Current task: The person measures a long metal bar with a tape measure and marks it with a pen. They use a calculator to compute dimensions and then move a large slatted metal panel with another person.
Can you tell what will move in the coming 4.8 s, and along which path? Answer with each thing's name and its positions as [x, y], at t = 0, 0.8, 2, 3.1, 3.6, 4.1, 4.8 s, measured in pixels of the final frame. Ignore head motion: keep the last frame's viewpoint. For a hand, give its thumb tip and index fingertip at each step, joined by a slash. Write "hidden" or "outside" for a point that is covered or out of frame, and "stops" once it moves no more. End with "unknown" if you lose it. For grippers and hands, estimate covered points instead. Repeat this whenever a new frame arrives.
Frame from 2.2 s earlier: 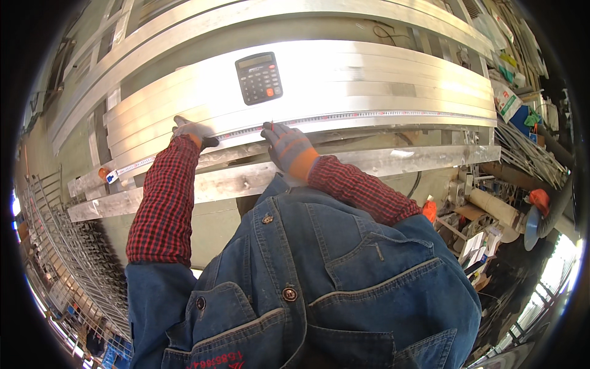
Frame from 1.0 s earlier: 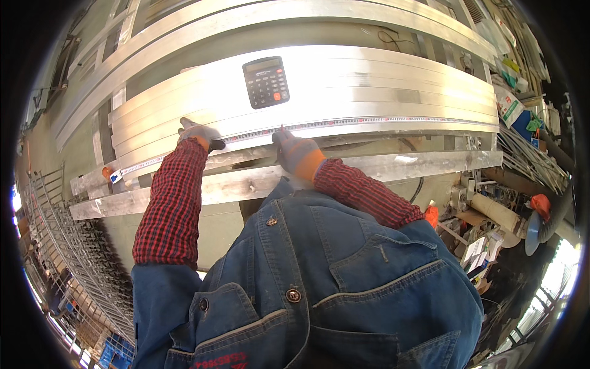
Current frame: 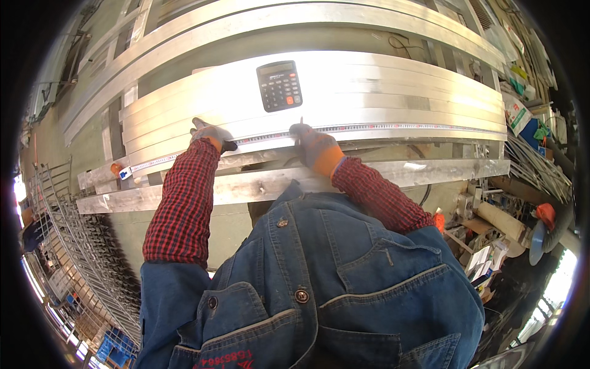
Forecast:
thin red marking pen: [301, 122] [303, 139] [305, 100] hidden hidden hidden hidden
right hand: [299, 143]/[296, 129] [306, 160]/[302, 146] [303, 119]/[300, 108] [315, 152]/[311, 140] [299, 157]/[296, 148] [286, 157]/[286, 152] [290, 151]/[287, 144]

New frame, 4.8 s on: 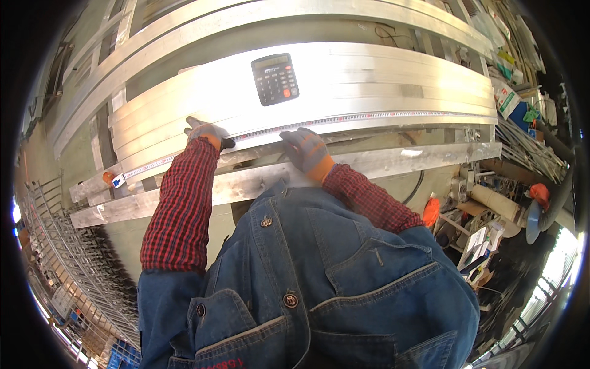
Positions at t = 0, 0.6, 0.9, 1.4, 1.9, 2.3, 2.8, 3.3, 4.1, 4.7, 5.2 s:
thin red marking pen: hidden hidden hidden hidden [294, 144] [292, 142] [293, 140] [289, 139] [289, 138] [289, 138] [299, 130]
left hand: [228, 139]/[188, 121] [230, 141]/[188, 121] [231, 143]/[190, 119] [232, 141]/[191, 120] [217, 136]/[193, 119] [214, 135]/[191, 120] [229, 136]/[192, 123] [222, 138]/[190, 119] [214, 134]/[193, 118] [218, 137]/[193, 118] [220, 137]/[192, 119]
right hand: [289, 145]/[286, 137] [299, 107]/[295, 93] [291, 135]/[288, 125] [289, 140]/[289, 133] [284, 141]/[284, 136] [282, 142]/[284, 136] [283, 140]/[285, 136] [279, 139]/[281, 134] [279, 140]/[281, 134] [280, 138]/[280, 135] [289, 129]/[289, 121]

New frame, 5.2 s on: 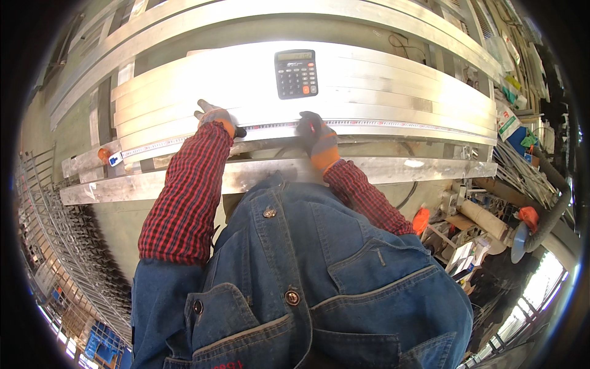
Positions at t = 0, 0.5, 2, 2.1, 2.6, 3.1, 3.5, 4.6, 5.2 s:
black desk calculator: [296, 74] [296, 74] [296, 74] [297, 74] [286, 74] [225, 81] stops
left hand: [228, 125]/[201, 102] [239, 134]/[206, 102] [200, 144]/[174, 105] [201, 145]/[174, 108] [201, 143]/[172, 105] [202, 136]/[172, 110] [207, 138]/[176, 106] [203, 136]/[173, 102] [270, 114]/[269, 110]
right hand: [303, 125]/[303, 117] [317, 107]/[313, 92] [296, 107]/[336, 97] [289, 99]/[335, 86] [272, 94]/[313, 80] [218, 108]/[255, 84] [257, 134]/[271, 116] [258, 174]/[291, 154] [285, 163]/[304, 130]

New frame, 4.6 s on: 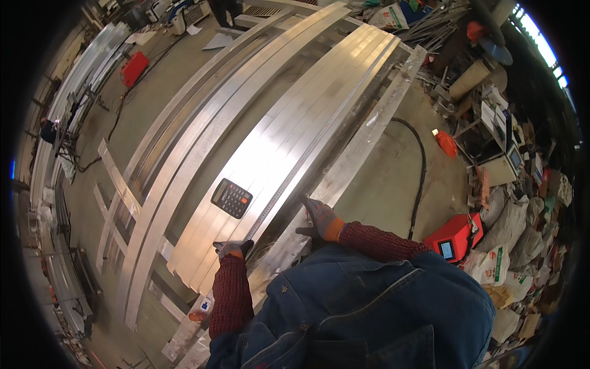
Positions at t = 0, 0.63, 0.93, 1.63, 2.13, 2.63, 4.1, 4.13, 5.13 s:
left hand: [251, 244]/[215, 243] [273, 193]/[270, 192] [244, 197]/[231, 194] [341, 93]/[331, 86] [401, 59]/[391, 54] [387, 42]/[377, 42] [337, 3]/[332, 7] [335, 2]/[330, 6] outside
right hand: [299, 226]/[303, 197] [303, 202]/[294, 177] [382, 167]/[381, 154] [428, 135]/[428, 135] [451, 136]/[451, 137] [452, 95]/[452, 97] [358, 22]/[359, 24] [352, 18]/[353, 20] [308, 4]/[309, 7]

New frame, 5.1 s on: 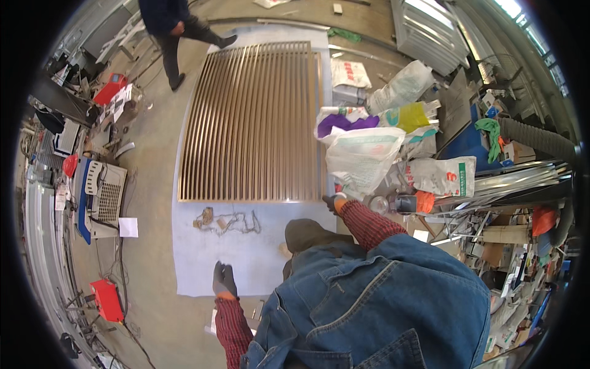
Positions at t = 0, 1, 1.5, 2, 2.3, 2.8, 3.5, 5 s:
large bronze slatted metal panel: [251, 120] [251, 120] [251, 120] [251, 120] [233, 161] [229, 126] [218, 92] [200, 9]
left hand: [229, 267]/[220, 262] [193, 251]/[190, 250] [171, 234]/[176, 237] [190, 208]/[193, 211] [196, 206]/[200, 208] [197, 218]/[196, 216] [155, 190]/[159, 188] [129, 61]/[135, 60]
right hand: [322, 197]/[324, 203] [254, 194]/[260, 201] [256, 207]/[257, 211] [274, 220]/[276, 219] [271, 211]/[271, 209] [270, 214]/[273, 210] [258, 198]/[262, 196] [185, 58]/[193, 54]

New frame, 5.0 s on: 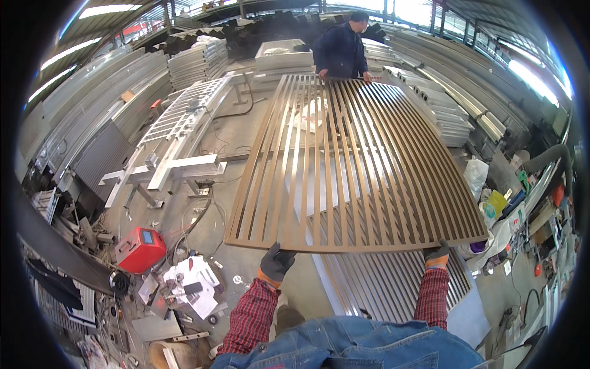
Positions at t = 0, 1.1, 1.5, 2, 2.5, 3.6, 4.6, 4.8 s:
large bronze slatted metal panel: [346, 152] [351, 120] [357, 118] [368, 109] [381, 100] [412, 104] [429, 101] [430, 100]
left hand: [277, 245]/[288, 242] [268, 134]/[275, 137] [283, 114]/[289, 116] [310, 101]/[314, 106] [333, 99]/[333, 98] [401, 102]/[401, 104] [437, 108]/[437, 109] [439, 108]/[438, 108]
right hand: [443, 237]/[439, 230] [379, 154]/[380, 152] [380, 139]/[381, 139] [401, 110]/[401, 110] [417, 98]/[416, 98] [453, 112]/[452, 114] [469, 117]/[467, 117] [470, 119]/[469, 119]

